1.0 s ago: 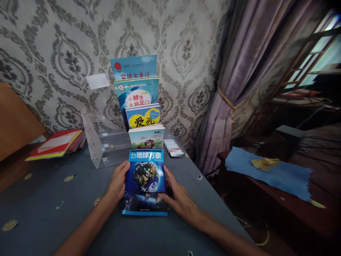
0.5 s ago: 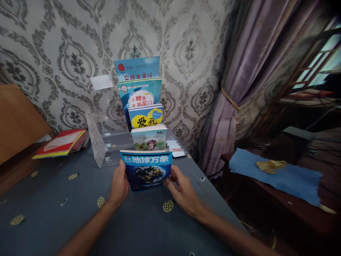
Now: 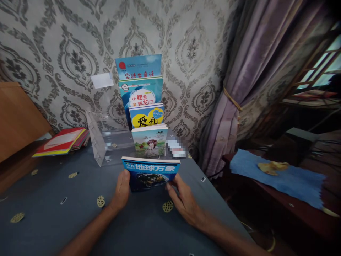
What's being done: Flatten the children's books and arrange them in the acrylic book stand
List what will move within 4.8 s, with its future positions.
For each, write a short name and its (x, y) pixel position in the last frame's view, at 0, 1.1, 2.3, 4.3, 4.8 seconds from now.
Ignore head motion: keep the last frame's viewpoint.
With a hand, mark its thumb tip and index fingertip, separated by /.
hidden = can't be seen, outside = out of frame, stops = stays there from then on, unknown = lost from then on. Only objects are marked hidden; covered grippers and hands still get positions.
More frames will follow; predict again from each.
blue Earth-cover book: (150, 175) (149, 137) (150, 142) stops
left hand: (126, 168)/(134, 172) (134, 147)/(132, 148) (136, 147)/(135, 139) (136, 146)/(135, 134) (135, 144)/(135, 135)
right hand: (168, 183)/(167, 185) (164, 140)/(160, 135) (165, 145)/(163, 137) (159, 132)/(158, 129) unknown

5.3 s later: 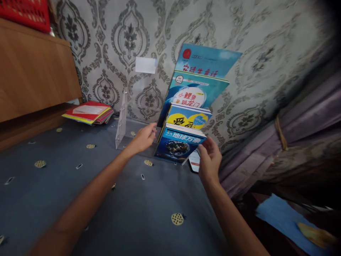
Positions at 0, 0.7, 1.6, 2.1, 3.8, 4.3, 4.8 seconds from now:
left hand: (153, 134)/(158, 125) (149, 131)/(157, 124) (145, 132)/(151, 131) (145, 137)/(150, 132) (95, 121)/(95, 116) unknown
right hand: (197, 144)/(203, 136) (186, 163)/(191, 156) (159, 178)/(163, 189) (147, 193)/(151, 197) (147, 191)/(153, 196) (147, 191)/(154, 196) (147, 187)/(152, 196)

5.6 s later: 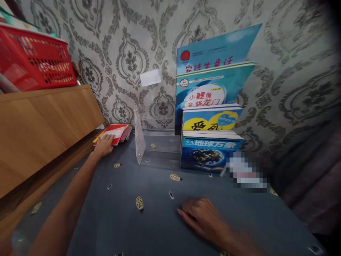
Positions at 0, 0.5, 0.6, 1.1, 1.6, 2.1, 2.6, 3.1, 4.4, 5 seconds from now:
red picture puzzle book: (113, 132) (113, 134) (113, 135) (110, 148) (114, 177) (118, 183) (130, 193) (175, 235) (187, 242) (187, 242)
left hand: (111, 145)/(113, 137) (110, 145)/(114, 140) (110, 146)/(113, 142) (109, 160)/(113, 157) (126, 183)/(126, 180) (117, 163)/(114, 162) (124, 172)/(117, 172) (153, 193)/(144, 192) (162, 197)/(167, 190) (171, 208)/(171, 191)
right hand: (178, 208)/(188, 221) (177, 208)/(188, 222) (177, 208)/(188, 222) (177, 208)/(189, 222) (177, 209)/(189, 222) (176, 209)/(190, 224) (181, 204)/(192, 221) (186, 206)/(193, 221) (195, 228)/(184, 207) (207, 232)/(195, 213)

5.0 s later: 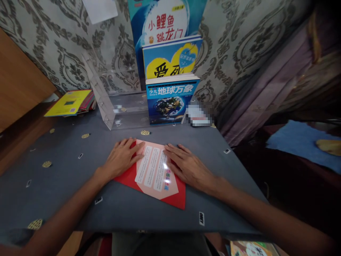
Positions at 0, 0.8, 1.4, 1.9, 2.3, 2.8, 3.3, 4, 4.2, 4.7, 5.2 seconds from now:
left hand: (142, 155)/(142, 143) (148, 158)/(148, 148) (133, 155)/(137, 146) (121, 175)/(123, 157) (121, 181)/(123, 158) (115, 198)/(120, 186) (115, 189)/(121, 186) (116, 189)/(121, 179) (116, 190)/(120, 178) (118, 182)/(121, 179) (126, 172)/(128, 163)
right hand: (169, 161)/(161, 152) (167, 162)/(160, 154) (167, 162)/(161, 153) (167, 163)/(160, 154) (162, 173)/(153, 165) (123, 191)/(106, 184) (118, 185)/(105, 180) (120, 178)/(111, 167) (125, 164)/(118, 154) (134, 144)/(126, 143) (143, 143)/(136, 142)

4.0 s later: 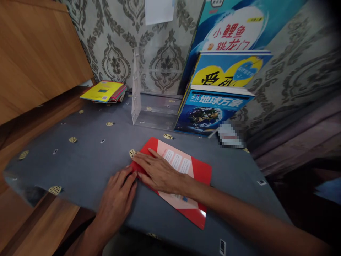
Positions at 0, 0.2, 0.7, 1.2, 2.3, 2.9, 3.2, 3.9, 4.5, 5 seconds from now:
red picture puzzle book: (173, 176) (174, 176) (172, 176) (172, 176) (174, 177) (175, 177) (175, 175) (175, 176) (174, 175) (176, 169)
left hand: (133, 183)/(139, 174) (134, 183)/(138, 173) (137, 176)/(138, 174) (145, 169)/(148, 161) (198, 172)/(202, 164) (207, 173)/(212, 170) (206, 174)/(211, 170) (204, 174)/(211, 171) (184, 205)/(190, 177) (172, 184)/(184, 181)
right hand: (139, 173)/(131, 159) (145, 160)/(139, 149) (157, 144)/(148, 140) (167, 146)/(159, 142) (230, 159)/(211, 153) (233, 176)/(217, 169) (224, 194)/(208, 187) (205, 241)/(195, 229) (209, 232)/(193, 209) (215, 209)/(203, 190)

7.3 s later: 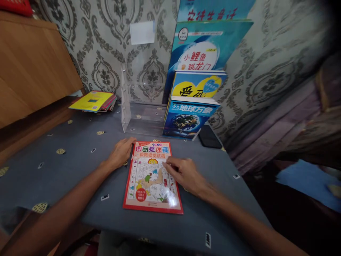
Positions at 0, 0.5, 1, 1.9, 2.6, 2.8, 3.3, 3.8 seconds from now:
red picture puzzle book: (152, 175) (152, 174) (152, 175) (154, 174) (155, 171) (154, 171) (134, 168) hidden
left hand: (131, 144)/(137, 142) (130, 143)/(134, 136) (131, 143)/(135, 139) (168, 166)/(178, 167) (169, 202)/(184, 208) (170, 202)/(183, 207) (167, 170)/(173, 169) unknown
right hand: (164, 163)/(166, 171) (126, 159)/(129, 143) (167, 153)/(163, 145) (174, 148)/(167, 145) (170, 153)/(165, 148) (169, 155)/(164, 152) (130, 145)/(131, 147) unknown

